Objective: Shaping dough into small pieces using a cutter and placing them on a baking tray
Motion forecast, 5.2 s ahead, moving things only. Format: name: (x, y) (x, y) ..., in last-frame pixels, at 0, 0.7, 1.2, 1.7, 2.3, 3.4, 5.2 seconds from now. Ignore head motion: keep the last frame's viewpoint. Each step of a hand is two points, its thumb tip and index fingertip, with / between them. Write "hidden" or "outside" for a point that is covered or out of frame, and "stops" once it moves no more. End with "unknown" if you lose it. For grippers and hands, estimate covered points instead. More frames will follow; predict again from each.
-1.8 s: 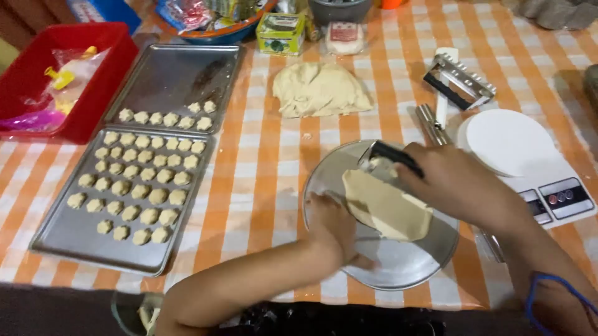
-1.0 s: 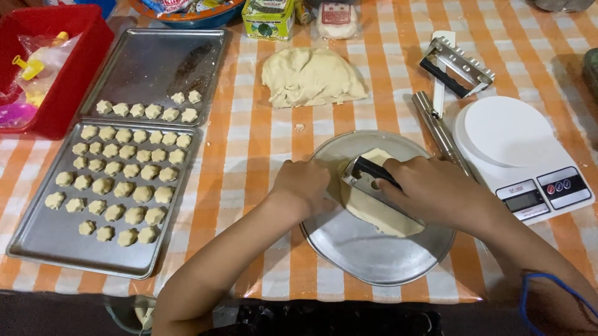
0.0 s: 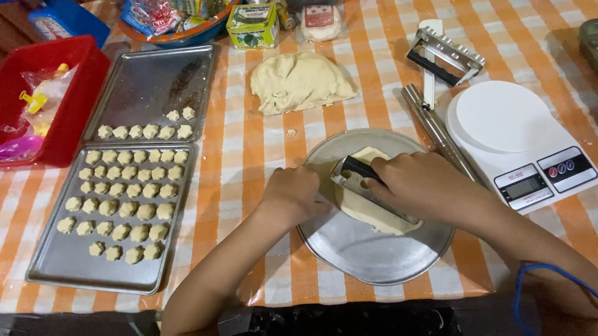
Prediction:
metal multi-shape cookie cutter with black handle: (374, 185) (375, 186) (383, 195) (380, 202) (379, 204) (383, 199) hidden
left hand: (329, 212)/(305, 203) (330, 211)/(304, 206) (316, 145)/(328, 129) (404, 110)/(418, 106) (409, 148)/(409, 154) (380, 173)/(379, 148) unknown
right hand: (368, 178)/(391, 188) (366, 180)/(393, 191) (360, 157)/(362, 150) (345, 164)/(348, 166) (336, 181)/(336, 168) (349, 167)/(347, 111) (321, 204)/(327, 164)

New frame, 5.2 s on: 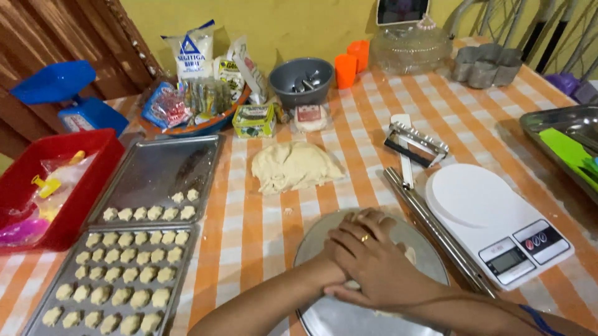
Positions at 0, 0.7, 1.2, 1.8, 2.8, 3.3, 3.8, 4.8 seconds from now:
round metal plate: (372, 283) (372, 283) (372, 283) (372, 283) (372, 283) (368, 289) (336, 277) (332, 269)
right hand: (323, 289)/(326, 247) (308, 269)/(309, 234) (325, 284)/(321, 247) (324, 297)/(318, 256) (323, 292)/(317, 253) (316, 288)/(312, 248) (283, 273)/(284, 238) (295, 241)/(282, 204)

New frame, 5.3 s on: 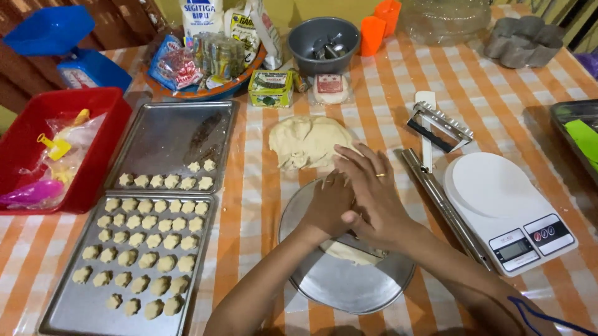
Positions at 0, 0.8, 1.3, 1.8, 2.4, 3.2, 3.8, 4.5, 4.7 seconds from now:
metal multi-shape cookie cutter with black handle: (357, 241) (347, 239) (344, 242) (346, 239) (363, 242) stops
left hand: (363, 213)/(356, 188) (328, 171)/(330, 159) (176, 164)/(157, 138) (172, 174)/(153, 159) (376, 205)/(365, 176) (386, 207)/(363, 167) (390, 210)/(364, 171) stops
right hand: (337, 225)/(329, 163) (309, 222)/(314, 165) (285, 198)/(276, 145) (280, 183)/(278, 177) (343, 196)/(334, 187) (332, 194)/(334, 197) (340, 199)/(346, 211) (352, 196)/(356, 204) (359, 192)/(359, 199)

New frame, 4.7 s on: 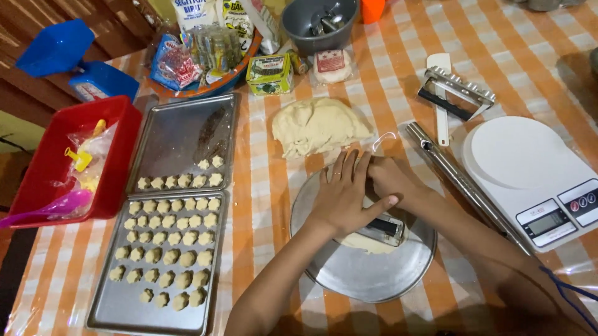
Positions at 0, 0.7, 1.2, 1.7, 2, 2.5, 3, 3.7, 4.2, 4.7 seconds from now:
flattened sheet of dough: (372, 229) (408, 183) (430, 199) (416, 202) (394, 198) (403, 216) (411, 229) (387, 261) (395, 259) (389, 268)
left hand: (397, 200)/(368, 155) (397, 195)/(368, 151) (397, 194)/(371, 150) (399, 192)/(371, 159) (402, 194)/(373, 161) (388, 189)/(367, 162) (388, 196)/(366, 166) stops
right hand: (370, 175)/(372, 182) (391, 156)/(401, 158) (432, 200)/(440, 192) (434, 204)/(423, 177) (420, 222)/(400, 201) (425, 228)/(416, 216) (415, 240)/(420, 229) (374, 280)/(370, 286) (390, 274)/(404, 243) (409, 283)/(395, 256)

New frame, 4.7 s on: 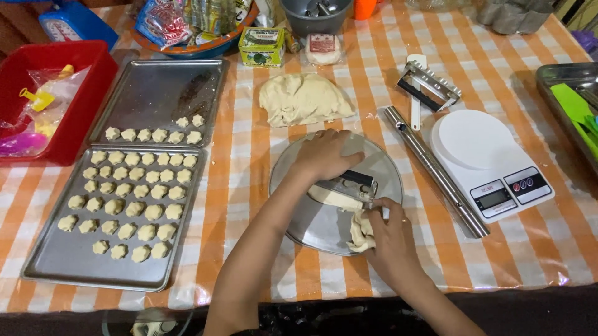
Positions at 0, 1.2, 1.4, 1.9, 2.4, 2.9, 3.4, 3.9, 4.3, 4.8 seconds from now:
flattened sheet of dough: (360, 227) (329, 240) (312, 249) (332, 238) (298, 251) (316, 236) (294, 242) (288, 224) (280, 202) (271, 176)
left hand: (365, 153)/(350, 130) (368, 153)/(351, 133) (368, 154)/(351, 133) (368, 154)/(353, 133) (370, 155)/(355, 135) (370, 155)/(354, 136) (371, 157)/(351, 143) stops
right hand: (375, 245)/(366, 218) (330, 253)/(330, 238) (311, 263)/(311, 244) (334, 259)/(333, 237) (296, 253)/(298, 247) (324, 244)/(322, 234) (290, 246)/(288, 232) (283, 223)/(295, 220) (266, 215)/(273, 213) (270, 217)/(273, 203)

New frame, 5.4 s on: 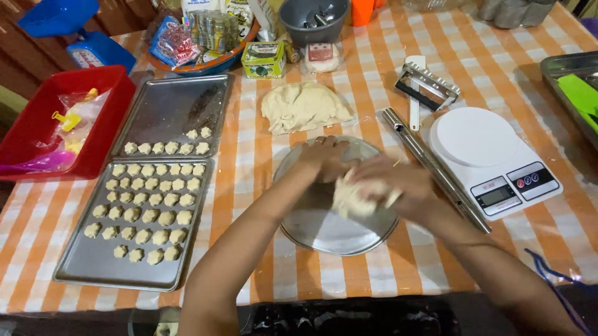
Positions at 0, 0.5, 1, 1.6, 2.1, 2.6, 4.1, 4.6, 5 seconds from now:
metal multi-shape cookie cutter with black handle: (329, 185) (348, 185) (348, 184) (347, 185) (347, 184) (345, 181) (344, 181) (347, 168) (290, 118)
flattened sheet of dough: (359, 196) (395, 149) (377, 154) (487, 122) (488, 137) stops
left hand: (361, 158)/(347, 143) (356, 150)/(347, 139) (357, 153)/(348, 143) (356, 152)/(349, 140) (363, 178)/(340, 172) (361, 173)/(337, 168) (361, 172)/(336, 167) (358, 163)/(330, 158) (252, 96)/(275, 132)
right hand: (356, 200)/(354, 185) (400, 125)/(403, 130) (366, 162)/(372, 141) (459, 121)/(502, 101) (408, 130)/(414, 117) (369, 164)/(360, 161) (365, 166)/(358, 167) (360, 168)/(358, 168) (367, 164)/(354, 165)

